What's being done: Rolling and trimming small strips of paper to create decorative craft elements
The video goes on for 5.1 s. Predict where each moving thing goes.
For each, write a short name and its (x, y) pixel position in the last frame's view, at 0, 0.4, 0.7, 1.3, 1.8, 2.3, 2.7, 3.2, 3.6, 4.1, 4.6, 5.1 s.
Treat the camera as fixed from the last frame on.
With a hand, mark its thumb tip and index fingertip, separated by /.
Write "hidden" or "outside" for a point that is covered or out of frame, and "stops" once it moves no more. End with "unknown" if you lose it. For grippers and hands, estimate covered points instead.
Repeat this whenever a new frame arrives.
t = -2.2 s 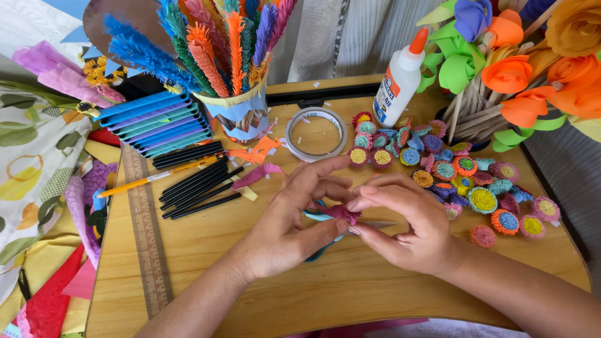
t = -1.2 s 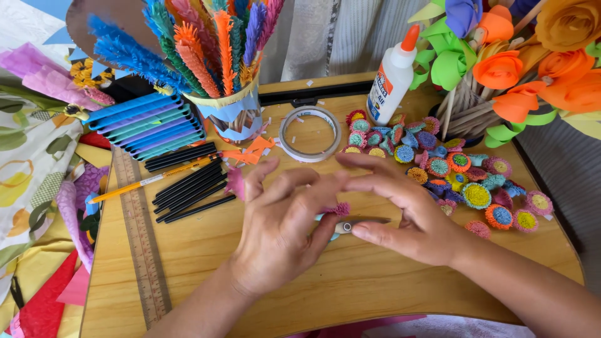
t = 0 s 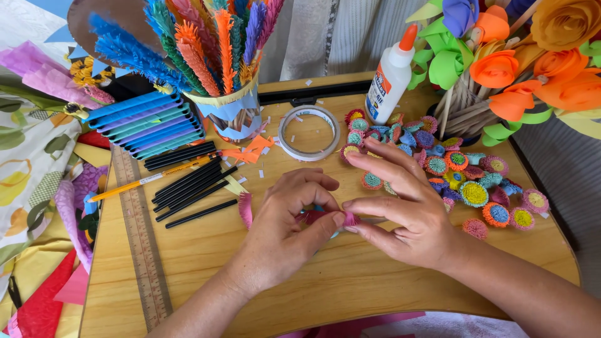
left hand: (345, 218)/(339, 216) (344, 219)/(338, 221) (344, 219)/(340, 221) (347, 224)/(354, 222) (344, 213)/(345, 212) (346, 210)/(345, 209) (340, 210)/(341, 207) (341, 214)/(338, 217) (345, 221)/(355, 213) (343, 213)/(347, 212) (348, 214)/(346, 213) (326, 216)/(329, 207)
right hand: (349, 220)/(347, 210) (347, 226)/(348, 214) (351, 232)/(348, 214) (350, 236)/(349, 212) (343, 223)/(344, 200) (341, 220)/(340, 202) (344, 214)/(341, 203) (345, 224)/(342, 209) (352, 235)/(346, 215) (349, 230)/(348, 199) (344, 220)/(343, 204) (349, 213)/(351, 199)

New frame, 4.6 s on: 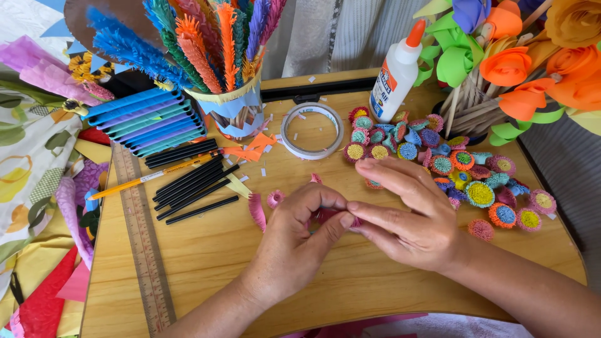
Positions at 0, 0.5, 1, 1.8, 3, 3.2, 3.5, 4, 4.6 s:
pink fringed paper strip: (353, 222) (343, 214) (348, 226) (352, 230) (355, 231) (355, 232) (352, 226) stops
left hand: (353, 215)/(351, 214) (331, 217)/(334, 207) (344, 220)/(342, 226) (350, 224)/(344, 225) (354, 225)/(349, 219) (355, 225)/(349, 223) (351, 222)/(347, 216) (351, 220)/(340, 223) (342, 218)/(334, 224)
right hand: (349, 221)/(348, 205) (354, 214)/(356, 200) (347, 226)/(347, 212) (353, 236)/(351, 219) (352, 225)/(346, 210) (352, 225)/(346, 211) (352, 219)/(346, 208) (348, 220)/(342, 207) (351, 231)/(344, 217)

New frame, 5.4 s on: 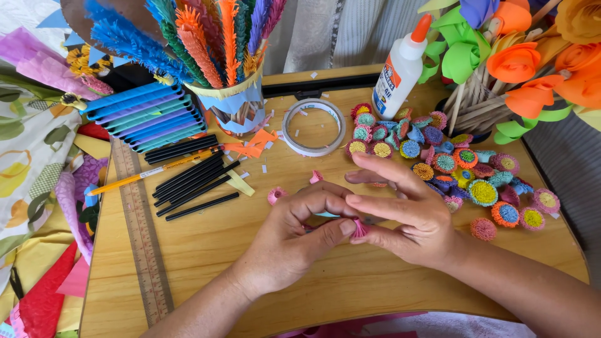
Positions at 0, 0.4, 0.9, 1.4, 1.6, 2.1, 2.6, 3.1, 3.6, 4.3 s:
pink fringed paper strip: (359, 229) (356, 226) (353, 222) (351, 221) (350, 221) (351, 222) (361, 233) (357, 231) (355, 228) (350, 221)
left hand: (354, 225)/(359, 224) (352, 218)/(348, 217) (347, 216)/(345, 202) (354, 220)/(336, 226) (354, 219)/(346, 217) (343, 217)/(336, 224) (356, 227)/(350, 227) (356, 225)/(355, 228) (354, 221)/(351, 219) (352, 218)/(338, 221)
right hand: (355, 236)/(352, 199) (351, 233)/(346, 207) (354, 223)/(349, 207) (350, 223)/(347, 209) (350, 221)/(349, 209) (345, 227)/(347, 212) (357, 244)/(355, 221) (356, 239)/(356, 195) (353, 223)/(349, 211) (354, 221)/(352, 209)

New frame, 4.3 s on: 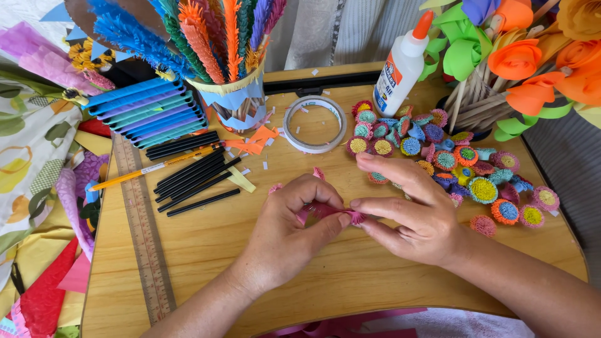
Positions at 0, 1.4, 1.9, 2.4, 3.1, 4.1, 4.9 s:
pink fringed paper strip: (351, 217) (344, 201) (353, 218) (348, 205) (355, 219) stops
left hand: (353, 215)/(339, 217) (340, 201)/(343, 198) (351, 214)/(347, 212) (336, 225)/(348, 186) (341, 214)/(345, 216) (358, 222)/(349, 207) (355, 218)/(348, 215)
right hand: (355, 217)/(354, 206) (366, 210)/(354, 184) (351, 222)/(348, 204) (355, 217)/(345, 202) (356, 230)/(348, 216) (356, 215)/(354, 204) (354, 211)/(356, 206)

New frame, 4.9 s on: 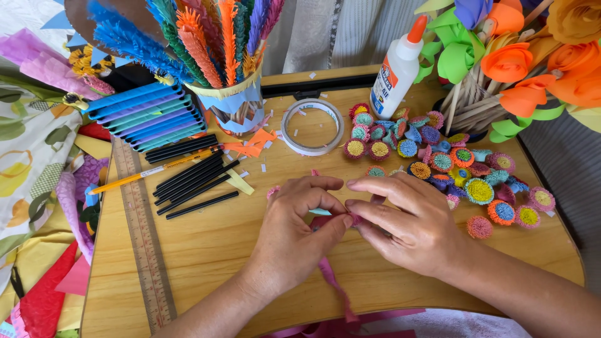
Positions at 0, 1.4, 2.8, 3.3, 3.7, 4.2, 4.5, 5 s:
pink fringed paper strip: (353, 219) (350, 206) (351, 195) (349, 195) (353, 199) (356, 202) (356, 210) (352, 204)
left hand: (353, 219)/(346, 215) (348, 208)/(347, 202) (342, 204)/(340, 213) (341, 202)/(344, 208) (338, 203)/(348, 204) (357, 217)/(343, 197) (344, 211)/(343, 192) (341, 211)/(348, 196)
right hand: (352, 212)/(354, 207) (360, 213)/(343, 177) (362, 206)/(363, 177) (359, 207)/(360, 184) (359, 217)/(356, 181) (365, 210)/(368, 197) (357, 225)/(356, 190) (355, 220)/(355, 181)

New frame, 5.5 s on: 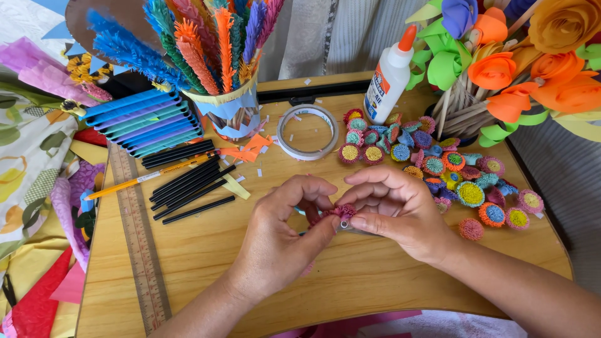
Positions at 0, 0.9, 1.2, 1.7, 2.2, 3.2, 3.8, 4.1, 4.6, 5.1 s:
pink fringed paper strip: (344, 211) (340, 218) (344, 211) (341, 210) (347, 213) (353, 223) (351, 228) (354, 229) (347, 220) (343, 219)
left hand: (338, 217)/(333, 195) (327, 216)/(333, 210) (334, 214)/(339, 190) (328, 211)/(325, 213) (339, 215)/(340, 210) (350, 225)/(348, 222) (345, 225)/(342, 230) (355, 229)/(342, 227) (347, 223)/(347, 216) (350, 224)/(341, 220)
right hand: (354, 223)/(349, 183) (348, 231)/(343, 186) (349, 227)/(346, 182) (347, 226)/(343, 186) (348, 227)/(353, 197) (350, 223)/(348, 208) (352, 216)/(351, 213) (353, 224)/(347, 217) (352, 236)/(346, 184) (351, 228)/(347, 220)

